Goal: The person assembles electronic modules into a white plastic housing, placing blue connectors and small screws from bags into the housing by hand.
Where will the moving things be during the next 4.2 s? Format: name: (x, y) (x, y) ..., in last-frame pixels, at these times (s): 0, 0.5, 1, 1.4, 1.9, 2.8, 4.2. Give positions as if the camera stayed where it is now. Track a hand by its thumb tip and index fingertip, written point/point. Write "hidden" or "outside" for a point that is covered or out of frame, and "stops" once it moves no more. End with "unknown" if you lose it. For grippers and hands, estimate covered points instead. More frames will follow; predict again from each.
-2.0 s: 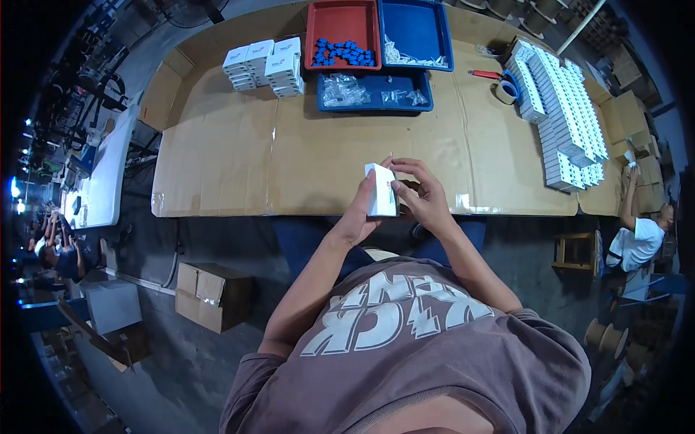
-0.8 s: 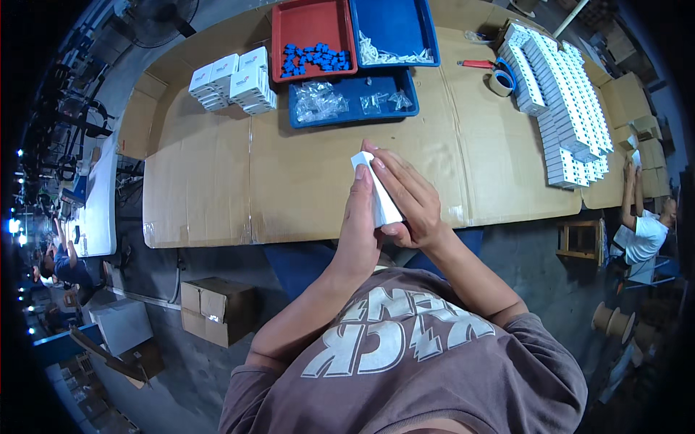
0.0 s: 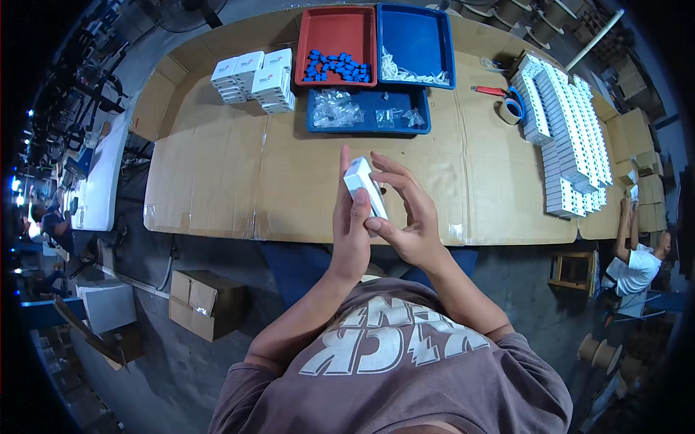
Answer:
white plastic housing base: (362, 188) (355, 191) (352, 196) (343, 205) (342, 215) (350, 247) (368, 204)
white square cover plate: (374, 191) (365, 193) (363, 197) (350, 201) (350, 208) (366, 230) (371, 201)
left hand: (357, 188)/(348, 156) (361, 212)/(338, 162) (364, 225)/(329, 166) (350, 251)/(335, 168) (334, 277)/(332, 173) (368, 227)/(339, 196) (343, 182)/(374, 170)
right hand: (370, 222)/(374, 177) (372, 223)/(369, 191) (377, 221)/(375, 180) (338, 224)/(347, 182) (349, 224)/(348, 187) (387, 251)/(355, 200) (369, 233)/(363, 175)

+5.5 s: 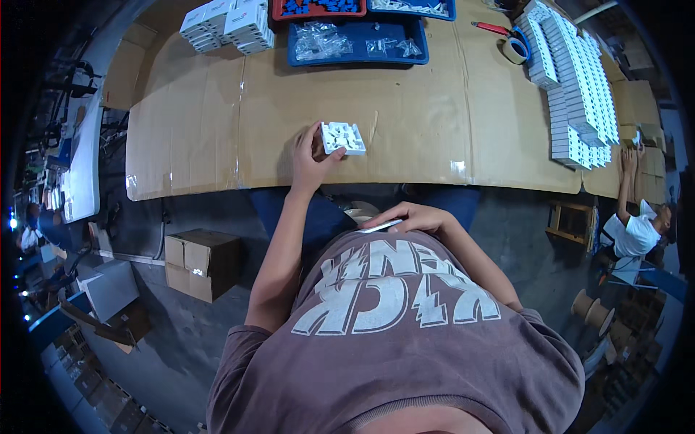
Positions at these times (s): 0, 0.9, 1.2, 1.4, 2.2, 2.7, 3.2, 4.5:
white square cover plate: (380, 226) (400, 128) (404, 130) stops
small clear zip bag: hidden hidden hidden hidden (345, 35) (357, 100) (363, 109) (386, 100)
left hand: (342, 149)/(321, 123) (339, 150)/(320, 120) (339, 150)/(321, 122) (340, 150)/(320, 123) (334, 149)/(316, 135) (346, 95)/(354, 96) (355, 103)/(363, 109) (370, 112)/(376, 111)
right hand: (390, 234)/(370, 230) (405, 142)/(410, 108) (409, 152)/(415, 115) (406, 113)/(410, 90) (346, 32)/(349, 31) (377, 100)/(378, 95) (375, 110)/(372, 110) (410, 84)/(394, 88)

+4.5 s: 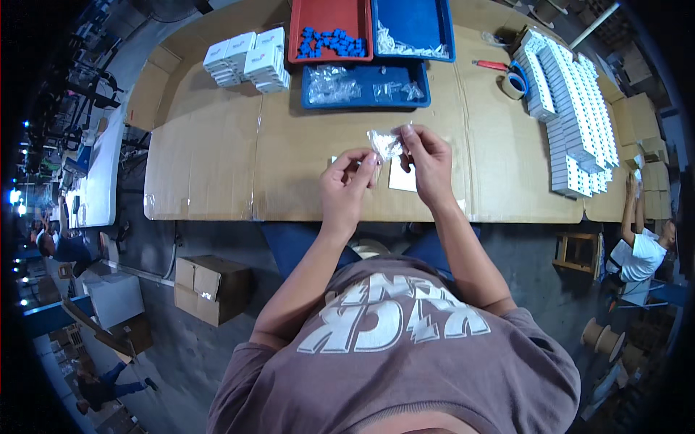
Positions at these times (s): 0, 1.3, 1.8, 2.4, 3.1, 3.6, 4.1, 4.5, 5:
small clear zip bag: (386, 144) (383, 140) (399, 131) (381, 151) (384, 172) (377, 180) (364, 183) (348, 180) (343, 191)
left hand: (370, 155)/(376, 154) (388, 159)/(386, 153) (400, 148)/(396, 146) (376, 152)/(388, 157) (394, 191)/(368, 147) (388, 192)/(382, 170) (376, 189)/(374, 172) (347, 172)/(358, 174) (340, 178)/(356, 183)
right hand: (406, 128)/(393, 133) (402, 150)/(397, 142) (413, 142)/(409, 137) (404, 169)/(402, 154) (400, 170)/(396, 163) (394, 180)/(393, 171) (385, 182)/(378, 183) (407, 71)/(407, 69) (411, 47)/(412, 45)

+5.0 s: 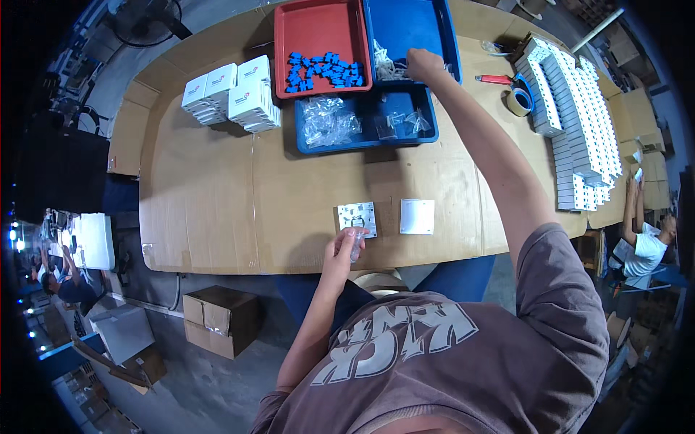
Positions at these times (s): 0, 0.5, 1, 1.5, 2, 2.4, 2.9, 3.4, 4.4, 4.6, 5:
small clear zip bag: (355, 244) (356, 242) (365, 227) (381, 253) (382, 259) (384, 248) (371, 242) (356, 232) (371, 247) stops
small white plastic piece: hidden (400, 66) (401, 141) (385, 229) (381, 230) (377, 232) (372, 259) (366, 250) hidden hidden hidden
left hand: (351, 231)/(367, 233) (349, 227)/(369, 228) (350, 208)/(384, 211) (366, 228)/(395, 227) (365, 237)/(392, 225) (364, 227)/(388, 223) (354, 232)/(379, 226) (330, 221)/(364, 210) (349, 226)/(377, 216) (354, 229)/(382, 224) (352, 235)/(383, 232)
right hand: (412, 68)/(413, 65) (405, 71)/(406, 66) (410, 139)/(408, 132) (397, 230)/(393, 223) (384, 259)/(374, 240) (389, 240)/(379, 224) (415, 73)/(418, 68) (411, 76)/(409, 70) (368, 259)/(367, 247) (374, 248)/(369, 239) (421, 88)/(419, 86)

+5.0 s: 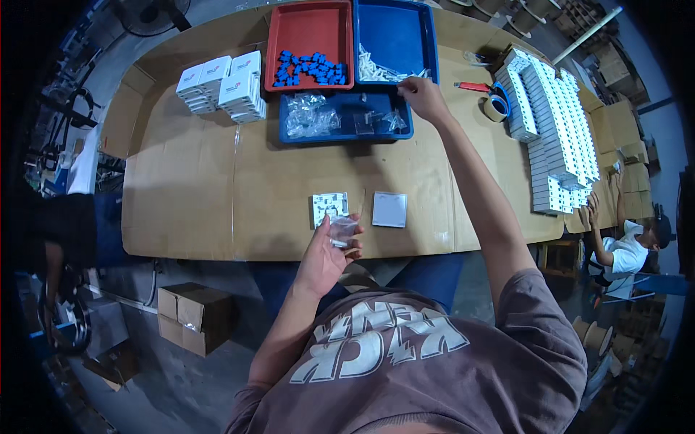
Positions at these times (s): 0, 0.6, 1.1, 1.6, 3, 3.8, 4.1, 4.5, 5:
small clear zip bag: (341, 231) (337, 215) (337, 199) (346, 226) (340, 222) (355, 224) (354, 230) (355, 225) (355, 224)
small white plastic piece: hidden (384, 69) (369, 163) (346, 214) hidden hidden hidden hidden hidden
small white plastic piece: hidden hidden hidden hidden (412, 68) (361, 209) (357, 219) hidden hidden
left hand: (325, 218)/(355, 218) (320, 205)/(346, 202) (315, 188)/(349, 184) (331, 209)/(359, 208) (320, 210)/(348, 207) (336, 210)/(364, 207) (338, 215)/(364, 212) (339, 211)/(364, 208) (338, 212)/(364, 215)
right hand: (401, 89)/(399, 87) (387, 72)/(393, 70) (376, 159)/(377, 150) (358, 218)/(350, 212) (415, 68)/(419, 69) (370, 210)/(368, 202) (367, 219)/(364, 210) (359, 219)/(356, 223) (382, 172)/(378, 168)

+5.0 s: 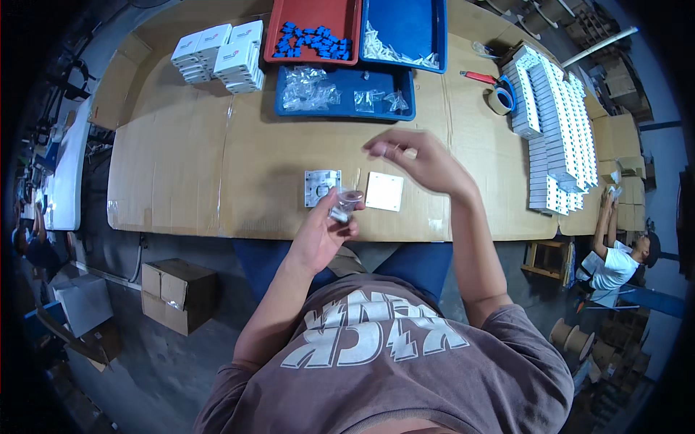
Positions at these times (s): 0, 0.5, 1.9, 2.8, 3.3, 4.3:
small clear zip bag: (345, 205) (322, 199) (346, 198) (354, 195) (342, 192) (336, 201)
small white plastic piece: hidden (399, 59) (347, 181) hidden hidden hidden
left hand: (328, 191)/(356, 196) (305, 191)/(328, 186) (327, 181)/(354, 178) (338, 192)/(339, 184) (334, 193)/(332, 184) (335, 195)/(334, 192)
right hand: (379, 151)/(373, 147) (401, 61)/(404, 61) (361, 193)/(357, 182) (368, 190)/(364, 155) (359, 184)/(358, 176) (353, 194)/(352, 187)

